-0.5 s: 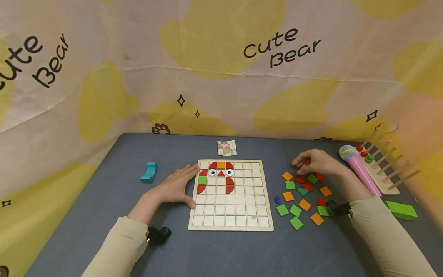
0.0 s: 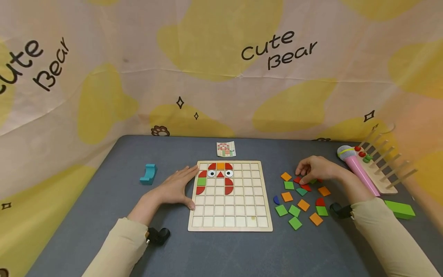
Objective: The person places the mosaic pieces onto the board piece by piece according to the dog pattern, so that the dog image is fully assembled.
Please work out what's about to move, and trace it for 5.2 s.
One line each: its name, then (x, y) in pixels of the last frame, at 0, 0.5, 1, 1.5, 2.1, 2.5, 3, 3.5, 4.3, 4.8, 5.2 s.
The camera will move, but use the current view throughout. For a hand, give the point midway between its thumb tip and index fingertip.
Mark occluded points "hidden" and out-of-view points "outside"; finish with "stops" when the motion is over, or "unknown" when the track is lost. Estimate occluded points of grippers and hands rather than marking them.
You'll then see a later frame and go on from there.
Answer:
red quarter-circle tile: (298, 180) (298, 179) (291, 172) (266, 166) (227, 169) (213, 173) (209, 181) stops
right hand: (296, 180) (297, 179) (288, 173) (260, 169) (224, 170) (211, 172) (206, 178) stops

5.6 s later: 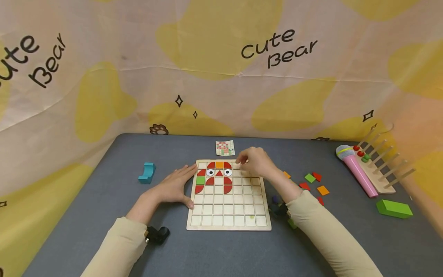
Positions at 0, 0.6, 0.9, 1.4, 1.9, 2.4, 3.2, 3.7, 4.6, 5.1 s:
red quarter-circle tile: (317, 176) (317, 176) (317, 176) (317, 176) (318, 175) (306, 168) (247, 176) (220, 178) (209, 189) (209, 189)
right hand: (236, 166) (293, 166) (308, 172) (312, 176) (313, 176) (302, 168) (243, 174) (215, 177) (204, 186) (204, 187)

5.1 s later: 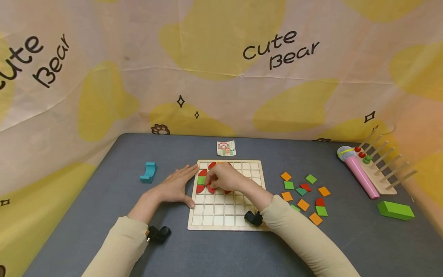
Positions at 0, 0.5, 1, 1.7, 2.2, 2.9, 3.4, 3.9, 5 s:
orange square tile: (286, 176) (286, 176) (286, 176) (286, 176) (286, 176) (286, 175) (281, 172) (258, 175) (220, 187)
right hand: (205, 187) (207, 188) (224, 178) (279, 171) (286, 176) (286, 177) (278, 171) (253, 175) (217, 184)

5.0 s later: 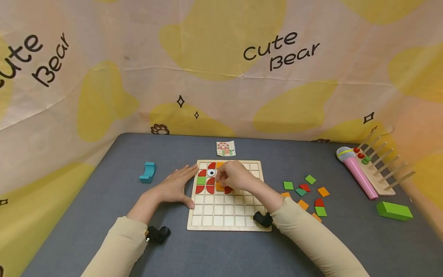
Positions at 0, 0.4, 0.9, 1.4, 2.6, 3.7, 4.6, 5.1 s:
green square tile: (288, 185) (288, 185) (288, 185) (288, 185) (288, 185) (283, 180) (252, 184) (233, 191)
right hand: (216, 184) (215, 187) (216, 188) (223, 181) (286, 187) (282, 180) (248, 184) (231, 192)

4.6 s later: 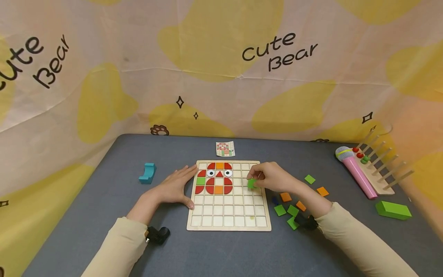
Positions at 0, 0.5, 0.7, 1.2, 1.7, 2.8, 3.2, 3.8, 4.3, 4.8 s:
green square tile: (251, 184) (232, 191) (229, 193) (220, 197) stops
right hand: (248, 184) (230, 192) (227, 193) (219, 196) (216, 197) (240, 177) (283, 163) (305, 175) (307, 179) (305, 180)

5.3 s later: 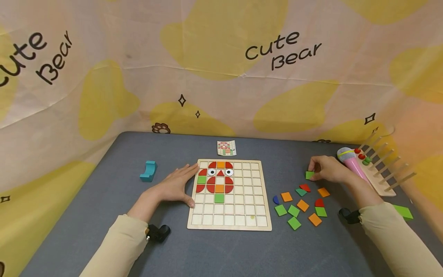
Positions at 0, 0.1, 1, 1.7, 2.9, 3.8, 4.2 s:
green square tile: (309, 175) (307, 175) (266, 179) (223, 198) (218, 208) stops
right hand: (307, 176) (305, 175) (263, 178) (220, 194) (216, 208) (246, 188) (267, 196)

